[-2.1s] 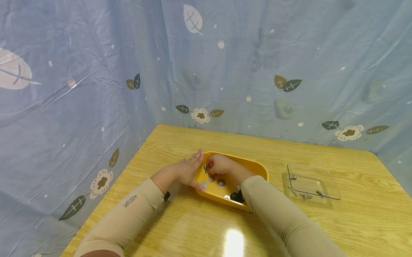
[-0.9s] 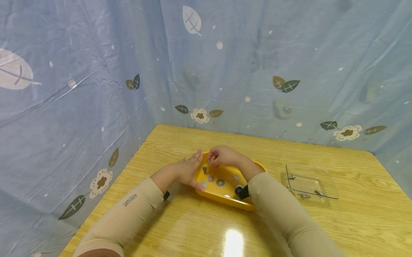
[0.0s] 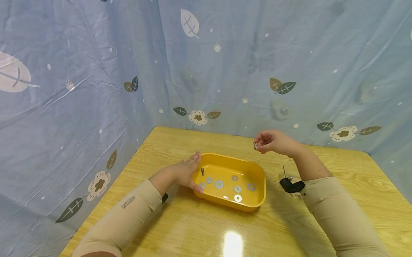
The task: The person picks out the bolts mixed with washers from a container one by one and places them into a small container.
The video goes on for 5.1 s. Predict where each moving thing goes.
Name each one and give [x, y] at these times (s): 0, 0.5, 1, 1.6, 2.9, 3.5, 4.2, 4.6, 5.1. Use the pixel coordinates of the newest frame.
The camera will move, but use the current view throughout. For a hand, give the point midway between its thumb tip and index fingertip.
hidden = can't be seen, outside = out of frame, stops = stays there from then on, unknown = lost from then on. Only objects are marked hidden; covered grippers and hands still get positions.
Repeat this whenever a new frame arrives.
small metal bolt: [256, 146] [283, 154] [293, 162] [294, 170] [291, 177] stops
right hand: [257, 148] [285, 155] [296, 163] [297, 172] [276, 150] [243, 147] [215, 159] [211, 166] [206, 171]

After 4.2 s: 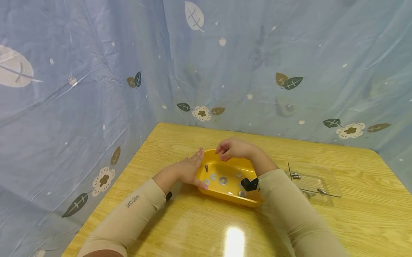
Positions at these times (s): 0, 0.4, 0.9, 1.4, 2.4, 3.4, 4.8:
small metal bolt: [207, 168] [207, 168] [207, 168] [207, 168] [207, 167] [209, 163] [282, 140]
right hand: [219, 156] [215, 163] [210, 167] [208, 170] [206, 171] [210, 165] [284, 144]

